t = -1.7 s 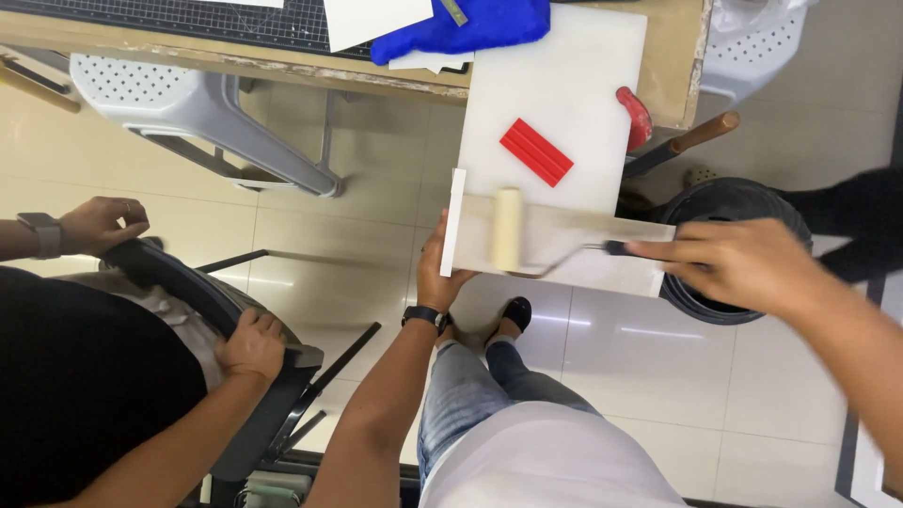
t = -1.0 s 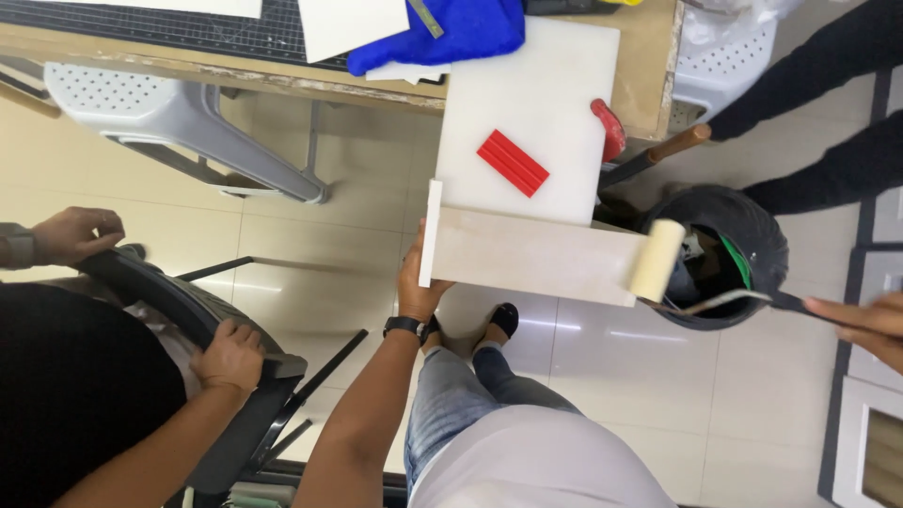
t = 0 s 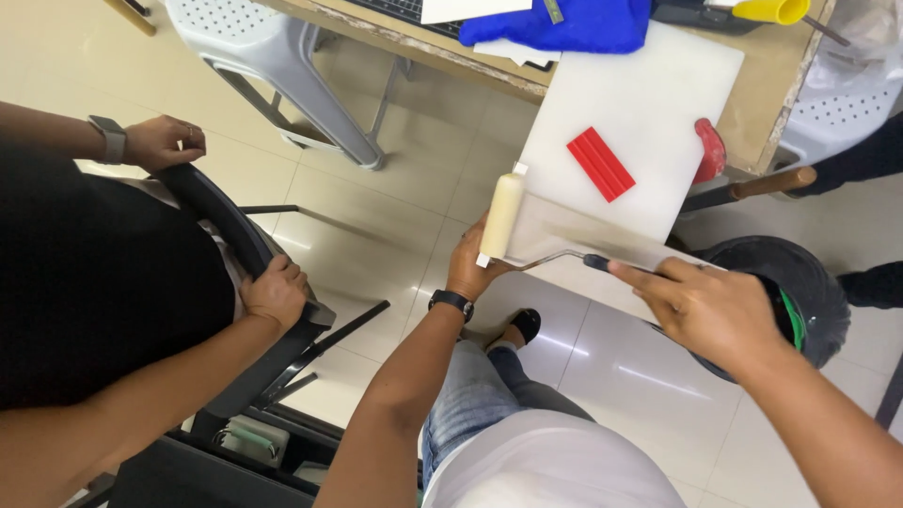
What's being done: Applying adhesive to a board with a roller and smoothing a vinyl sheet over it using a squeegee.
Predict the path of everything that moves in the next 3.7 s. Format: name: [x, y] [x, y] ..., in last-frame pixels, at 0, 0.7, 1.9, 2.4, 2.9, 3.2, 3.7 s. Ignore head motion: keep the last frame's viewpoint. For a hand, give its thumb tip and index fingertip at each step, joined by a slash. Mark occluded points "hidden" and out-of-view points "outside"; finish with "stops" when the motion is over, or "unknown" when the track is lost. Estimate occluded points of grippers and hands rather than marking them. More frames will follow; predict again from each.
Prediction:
paint roller with black handle: [550, 254] [768, 356] [620, 297] [739, 334] outside outside outside
beige board box: [586, 254] [590, 259] [598, 262] [563, 250] [582, 261] [608, 281] [608, 281]
white vinyl sheet: [473, 8] [473, 8] [473, 8] [473, 8] [473, 8] [473, 8] outside
left hand: [523, 263]/[493, 206] [524, 267]/[497, 203] [520, 265]/[497, 200] [525, 268]/[495, 200] [520, 276]/[499, 203] [460, 217]/[447, 165] outside
right hand: [656, 288]/[622, 264] [883, 420]/[861, 382] [744, 349]/[710, 324] [870, 405]/[848, 360] [805, 97]/[831, 50] outside [663, 30]/outside

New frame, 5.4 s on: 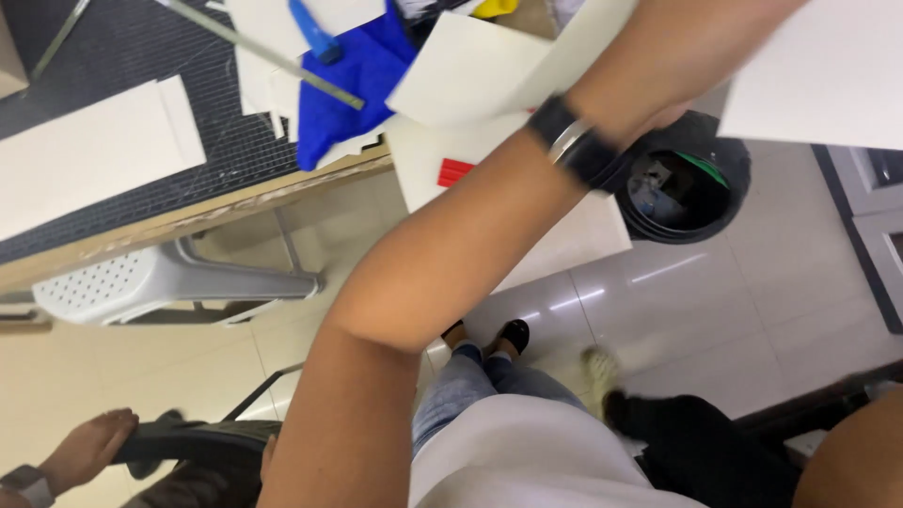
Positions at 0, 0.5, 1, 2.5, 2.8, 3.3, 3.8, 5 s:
white vinyl sheet: hidden hidden outside [508, 185] [509, 189] [499, 187] stops

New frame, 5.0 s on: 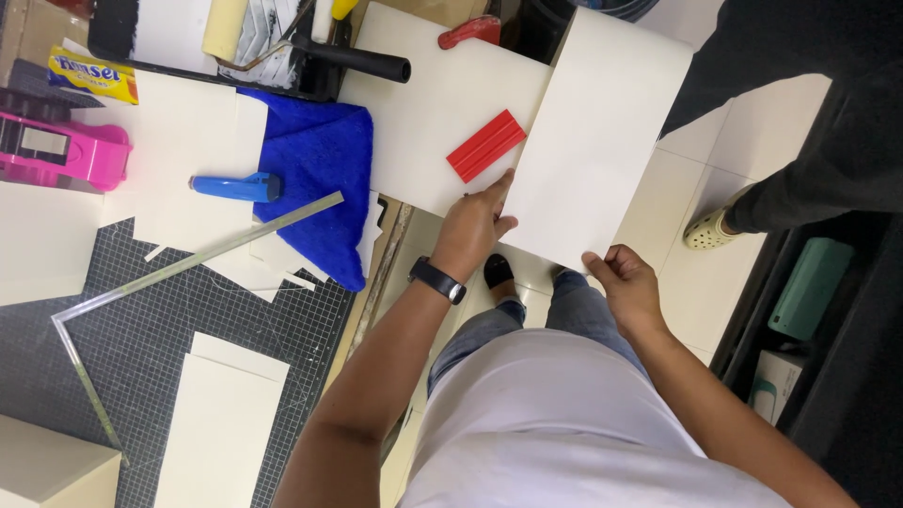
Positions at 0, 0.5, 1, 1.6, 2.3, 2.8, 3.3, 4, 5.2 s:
beige board box: [550, 246] [550, 246] [550, 246] [550, 246] [550, 246] [550, 246] [550, 246] [602, 155] [603, 157]
white vinyl sheet: [595, 137] [594, 136] [595, 137] [599, 138] [591, 138] [583, 151] [572, 149] [599, 140] [593, 145]
red squeegee: [487, 145] [487, 145] [487, 145] [487, 145] [487, 145] [487, 145] [487, 145] [505, 174] [583, 285]
left hand: [513, 225]/[511, 173] [513, 226]/[509, 171] [512, 226]/[506, 165] [508, 223]/[518, 161] [612, 179]/[610, 129] [647, 107]/[630, 58] [666, 74]/[655, 19] [543, 237]/[526, 249] [512, 285]/[523, 254]
right hand: [590, 258]/[592, 266] [589, 258]/[591, 266] [589, 260]/[593, 268] [585, 259]/[592, 268] [639, 172]/[644, 177] [667, 52]/[674, 73] outside [520, 166]/[495, 155] [590, 256]/[571, 272]

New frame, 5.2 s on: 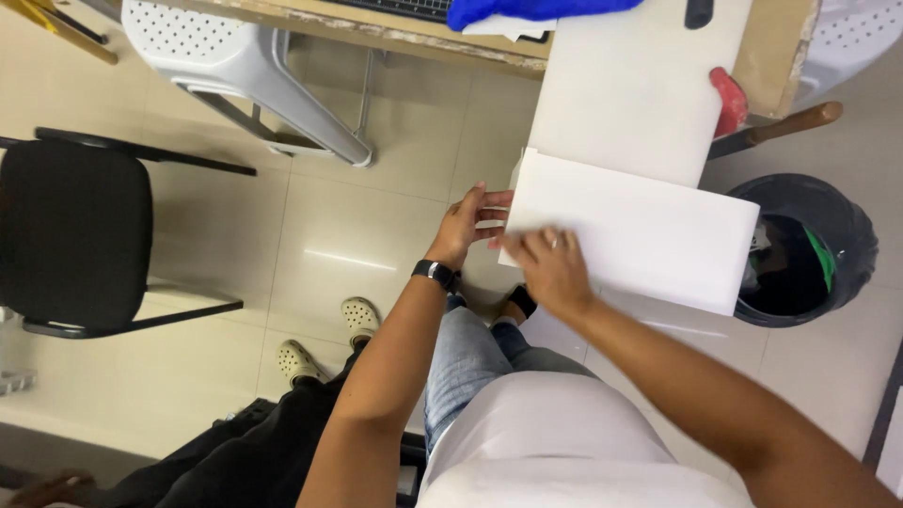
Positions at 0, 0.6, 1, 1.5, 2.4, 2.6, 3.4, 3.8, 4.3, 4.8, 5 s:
beige board box: [628, 233] [623, 231] [627, 238] [625, 231] [623, 232] [628, 234] [567, 224] [562, 227] [571, 226] stops
white vinyl sheet: [631, 233] [626, 232] [627, 238] [627, 232] [624, 233] [629, 234] [567, 224] [562, 227] [571, 225] stops
red squeegee: [499, 243] [664, 208] [716, 233] [709, 243] [666, 263] [777, 343] [598, 312] [700, 314] [679, 212] [671, 229] [661, 223]
left hand: [482, 184]/[510, 194] [520, 206]/[510, 200] [504, 203]/[516, 198] [515, 203]/[515, 195] [518, 210]/[509, 194] [520, 212]/[499, 181] [635, 262]/[672, 259] [674, 271]/[711, 226] [574, 278]/[586, 224] stops
right hand: [520, 255]/[503, 238] [662, 227]/[672, 216] [700, 252]/[736, 228] [697, 261]/[728, 238] [657, 295]/[660, 285] [761, 341]/[815, 345] [588, 326]/[623, 304] [688, 321]/[707, 295] [686, 225]/[686, 204] [677, 240]/[669, 224] [674, 233]/[668, 223]

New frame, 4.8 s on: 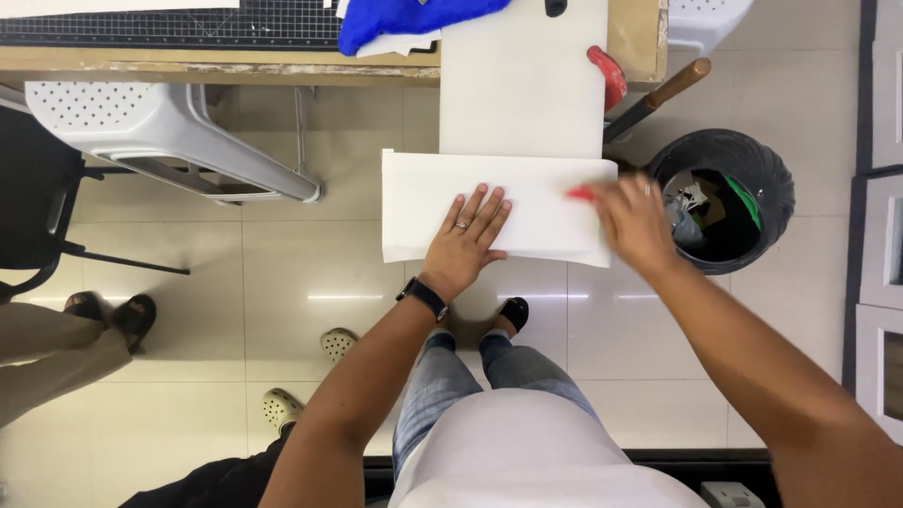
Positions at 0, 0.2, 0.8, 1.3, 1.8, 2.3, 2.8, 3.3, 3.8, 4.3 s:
beige board box: [497, 207] [497, 207] [500, 202] [493, 199] [538, 203] stops
white vinyl sheet: [497, 207] [497, 207] [500, 202] [493, 199] [541, 203] stops
red squeegee: [583, 193] [576, 191] [526, 167] [526, 210] [495, 160] [462, 181] [483, 162] [443, 162] [514, 174] [484, 213]
left hand: [507, 256]/[511, 204] [510, 257]/[514, 207] [500, 251]/[508, 211] [434, 250]/[357, 181] [482, 251]/[414, 183] [484, 249]/[416, 183] [483, 249]/[419, 184] [484, 251]/[418, 179] [479, 255]/[417, 183] [475, 250]/[420, 178]
right hand: [591, 202]/[582, 189] [590, 197]/[583, 189] [539, 173]/[531, 158] [541, 220]/[529, 202] [508, 168]/[500, 151] [479, 188]/[468, 174] [496, 168]/[490, 156] [464, 165]/[447, 151] [531, 197]/[527, 163] [492, 237]/[491, 231]

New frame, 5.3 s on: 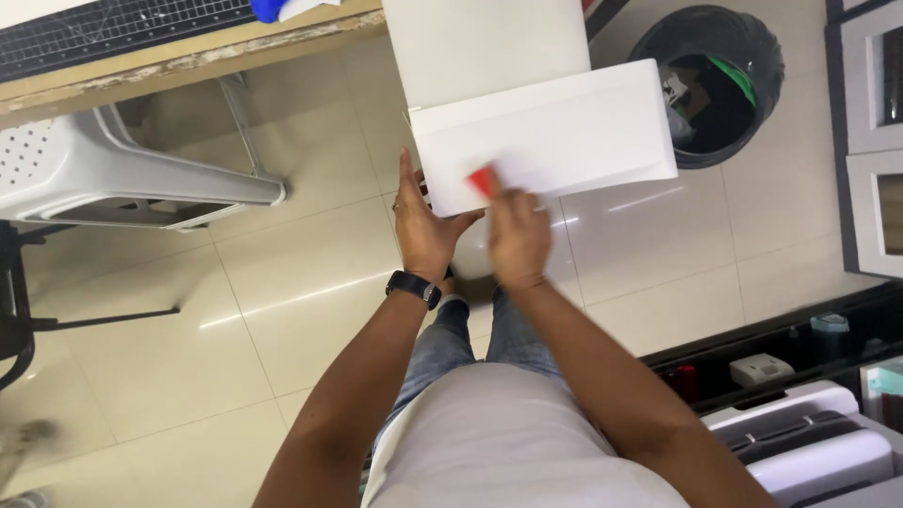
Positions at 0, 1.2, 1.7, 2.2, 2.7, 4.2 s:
red squeegee: [483, 181] [442, 203] [440, 215] [440, 203] [442, 205] [452, 223]
left hand: [480, 211]/[397, 151] [469, 216]/[399, 161] [421, 202]/[422, 170] [415, 196]/[421, 170] stops
right hand: [500, 200]/[491, 175] [461, 218]/[444, 191] [466, 220]/[439, 205] [467, 199]/[442, 196] [469, 198]/[447, 197] [470, 213]/[454, 215]

